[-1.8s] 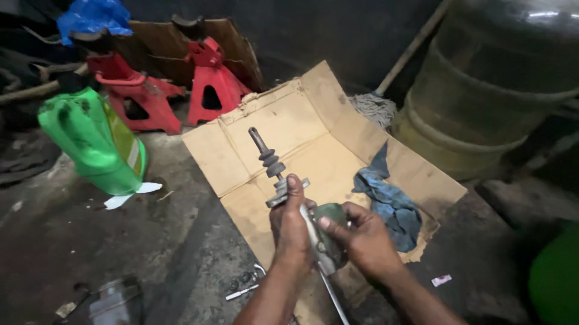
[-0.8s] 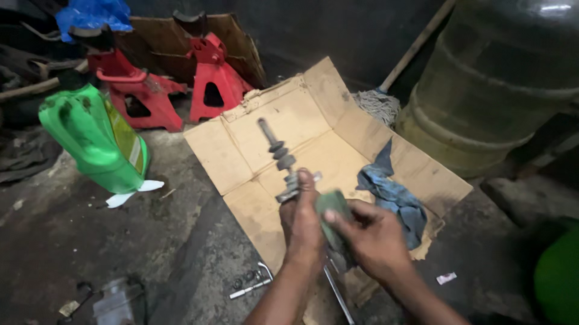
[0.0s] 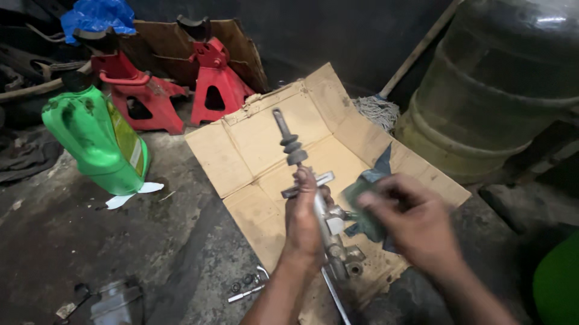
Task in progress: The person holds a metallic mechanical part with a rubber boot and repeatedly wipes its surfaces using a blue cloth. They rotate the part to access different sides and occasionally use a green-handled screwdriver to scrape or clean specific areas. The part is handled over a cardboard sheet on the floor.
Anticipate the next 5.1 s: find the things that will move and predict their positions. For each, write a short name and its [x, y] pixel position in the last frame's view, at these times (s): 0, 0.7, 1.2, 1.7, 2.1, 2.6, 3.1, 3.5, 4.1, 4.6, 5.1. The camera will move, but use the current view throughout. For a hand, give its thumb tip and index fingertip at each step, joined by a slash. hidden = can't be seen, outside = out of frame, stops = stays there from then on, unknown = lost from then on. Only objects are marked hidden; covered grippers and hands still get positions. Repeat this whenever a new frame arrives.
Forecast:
metal master cylinder with rubber boot: [321, 212] [310, 209] [321, 221] [318, 214] [322, 221] [333, 228] [293, 209] [305, 211] stops
green sandpaper piece: [362, 206] [362, 197] [351, 221] [351, 211] [349, 208] [350, 207] [388, 257] [386, 259] hidden hidden hidden
left hand: [298, 169]/[326, 186] [272, 163]/[311, 171] [285, 178]/[321, 190] [285, 169]/[321, 189] [294, 173]/[331, 188] [308, 183]/[331, 192] [271, 165]/[286, 176] [298, 176]/[307, 178] [296, 172]/[307, 185] [291, 172]/[302, 184] [290, 171]/[304, 186]
right hand: [363, 201]/[367, 197] [358, 205]/[365, 188] [344, 224]/[351, 221] [341, 215]/[341, 223] [331, 211]/[328, 217] [336, 210]/[333, 206] [345, 251]/[343, 239] [330, 256]/[335, 247] [338, 226]/[339, 198] [341, 229]/[336, 206] [338, 233]/[331, 210]

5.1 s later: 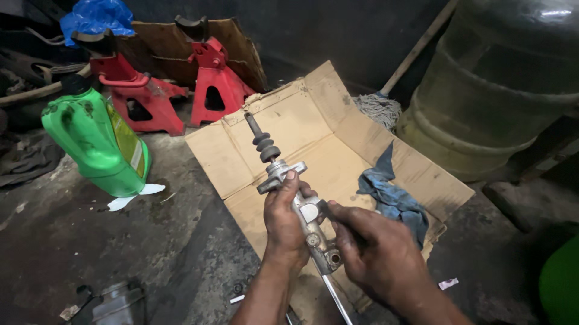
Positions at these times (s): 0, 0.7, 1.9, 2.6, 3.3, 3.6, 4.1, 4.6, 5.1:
metal master cylinder with rubber boot: [303, 209] [304, 208] [312, 215] [312, 208] [283, 206] [290, 209] [324, 225] [331, 236] [330, 238]
green sandpaper piece: hidden hidden hidden hidden hidden [367, 254] [355, 227] [355, 224] [345, 237]
flat metal scraper blade: [327, 210] [326, 206] [327, 213] [330, 201] [356, 285] stops
left hand: [289, 172]/[303, 186] [287, 171]/[303, 186] [291, 173]/[312, 188] [296, 169]/[315, 185] [271, 164]/[279, 182] [264, 165]/[292, 185] [308, 185]/[338, 193] [323, 190]/[350, 201] [323, 187]/[351, 208]
right hand: [338, 233]/[331, 210] [339, 232]/[332, 207] [336, 225]/[333, 189] [335, 217]/[334, 186] [348, 249]/[355, 232] [370, 242]/[376, 236] [337, 228]/[340, 211] [339, 210]/[334, 198] [335, 215]/[328, 195]

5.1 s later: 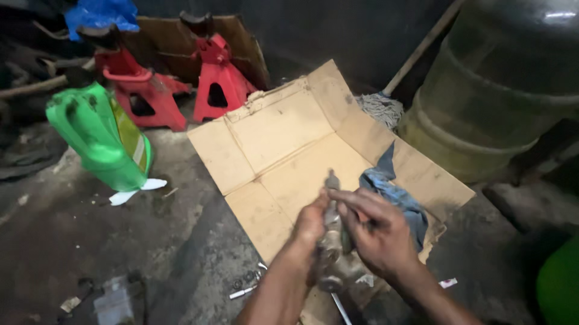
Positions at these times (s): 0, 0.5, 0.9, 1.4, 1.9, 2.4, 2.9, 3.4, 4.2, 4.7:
metal master cylinder with rubber boot: [331, 235] [340, 229] [339, 232] [333, 226] [341, 228] [327, 214] [341, 225] [316, 209] [338, 221] [329, 223]
green sandpaper piece: [346, 233] [366, 212] [345, 214] [348, 232] [357, 223] [366, 215] [365, 203] [366, 203] [368, 205] [358, 218]
left hand: [325, 184]/[353, 205] [323, 192]/[347, 213] [323, 188]/[352, 200] [316, 185]/[347, 199] [315, 188]/[345, 203] [300, 172]/[330, 193] [322, 181]/[347, 200] [279, 167]/[317, 180] [325, 170]/[345, 185] [311, 164]/[338, 181]
right hand: [337, 212]/[330, 192] [365, 181]/[358, 172] [340, 200]/[335, 185] [339, 203]/[333, 186] [338, 201]/[331, 183] [355, 206]/[357, 201] [341, 204]/[347, 203] [369, 192]/[375, 185] [351, 203]/[359, 189] [342, 208]/[349, 209]

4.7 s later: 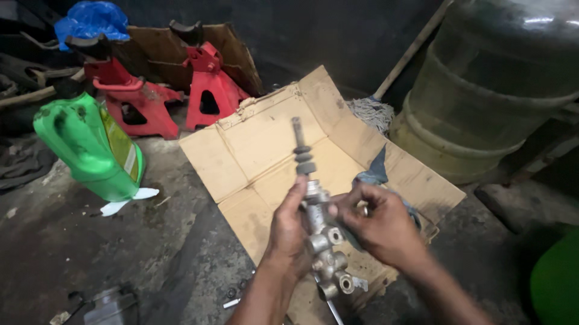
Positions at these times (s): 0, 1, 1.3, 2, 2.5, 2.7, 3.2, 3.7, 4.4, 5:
metal master cylinder with rubber boot: [319, 227] [328, 225] [329, 227] [307, 210] [305, 202] [303, 209] [305, 210] [305, 203] [313, 215] [317, 220]
green sandpaper piece: [348, 221] [353, 208] [351, 199] [335, 234] [333, 240] [327, 241] [354, 210] [327, 238] [336, 239] [352, 231]
left hand: [299, 169]/[327, 186] [315, 186]/[323, 188] [310, 178]/[329, 186] [293, 181]/[300, 182] [309, 179]/[302, 176] [292, 189]/[293, 189] [286, 180]/[287, 178] [297, 179]/[291, 175] [302, 186]/[302, 182] [305, 187]/[309, 187]
right hand: [332, 212]/[339, 213] [338, 206]/[338, 202] [334, 204]/[348, 189] [326, 221]/[326, 220] [322, 211]/[327, 218] [314, 221]/[322, 216] [340, 209]/[345, 210] [328, 208]/[338, 218] [330, 207]/[346, 213] [336, 210]/[355, 216]

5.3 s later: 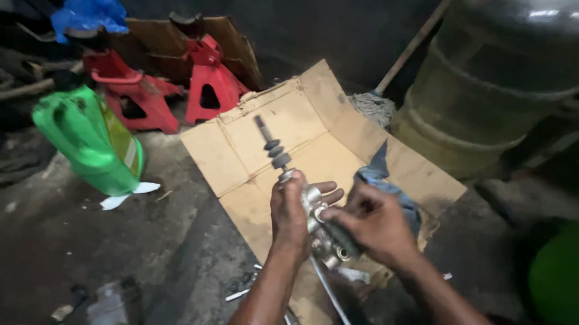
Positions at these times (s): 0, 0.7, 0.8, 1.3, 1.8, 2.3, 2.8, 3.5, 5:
metal master cylinder with rubber boot: [312, 209] [292, 193] [290, 192] [314, 190] [296, 183] [305, 185] [314, 188] [328, 189] [315, 205]
green sandpaper piece: [342, 237] [349, 211] [365, 211] [371, 197] [378, 183] [350, 201] [318, 222] hidden hidden
flat metal scraper blade: [353, 274] [353, 274] [353, 274] [353, 274] [353, 274] [353, 274] [353, 274] [353, 274] [335, 274]
left hand: [295, 176]/[305, 182] [260, 164]/[275, 164] [259, 159]/[269, 156] [289, 171]/[323, 166] [268, 167]/[303, 155] [281, 167]/[309, 157] [302, 167]/[315, 168] [315, 177]/[329, 175] [291, 166]/[316, 170]
right hand: [330, 214]/[357, 218] [350, 192]/[362, 202] [352, 193]/[357, 200] [346, 193]/[340, 210] [379, 180]/[386, 166] [323, 243]/[330, 196] [330, 236]/[317, 230] [345, 223]/[332, 207] [348, 273]/[347, 265]

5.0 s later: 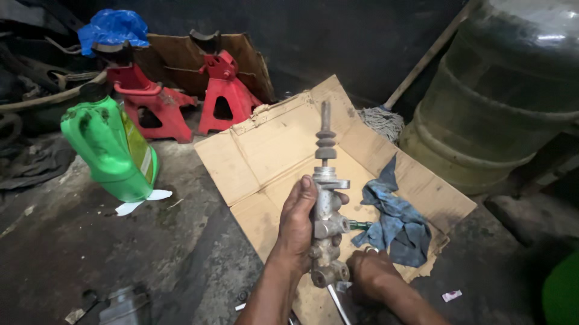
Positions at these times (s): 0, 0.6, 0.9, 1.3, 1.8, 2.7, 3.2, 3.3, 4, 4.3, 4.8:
metal master cylinder with rubber boot: [327, 217] [327, 218] [335, 223] [336, 223] [336, 224] [337, 224] [331, 220] [334, 223] [333, 223] [326, 226] [354, 233]
flat metal scraper blade: [344, 286] [365, 206] [354, 222] [356, 206] [355, 208] [355, 205] [349, 214] [355, 205] [353, 209] [347, 226] hidden
left hand: [304, 177]/[328, 182] [310, 180]/[326, 182] [324, 181]/[337, 184] [326, 180]/[339, 185] [325, 185]/[335, 190] [323, 182]/[338, 188] [315, 182]/[331, 187] [318, 181]/[334, 187] [314, 185]/[336, 191] [309, 186]/[333, 187] [354, 195]/[351, 186]
right hand: [356, 287]/[355, 279] [371, 215]/[362, 205] [366, 225]/[356, 212] [369, 226]/[364, 218] [368, 228]/[360, 216] [367, 230]/[362, 215] [365, 230]/[358, 214] [366, 226]/[364, 212] [363, 229]/[359, 218] [368, 233]/[361, 226] [363, 208]/[345, 217]

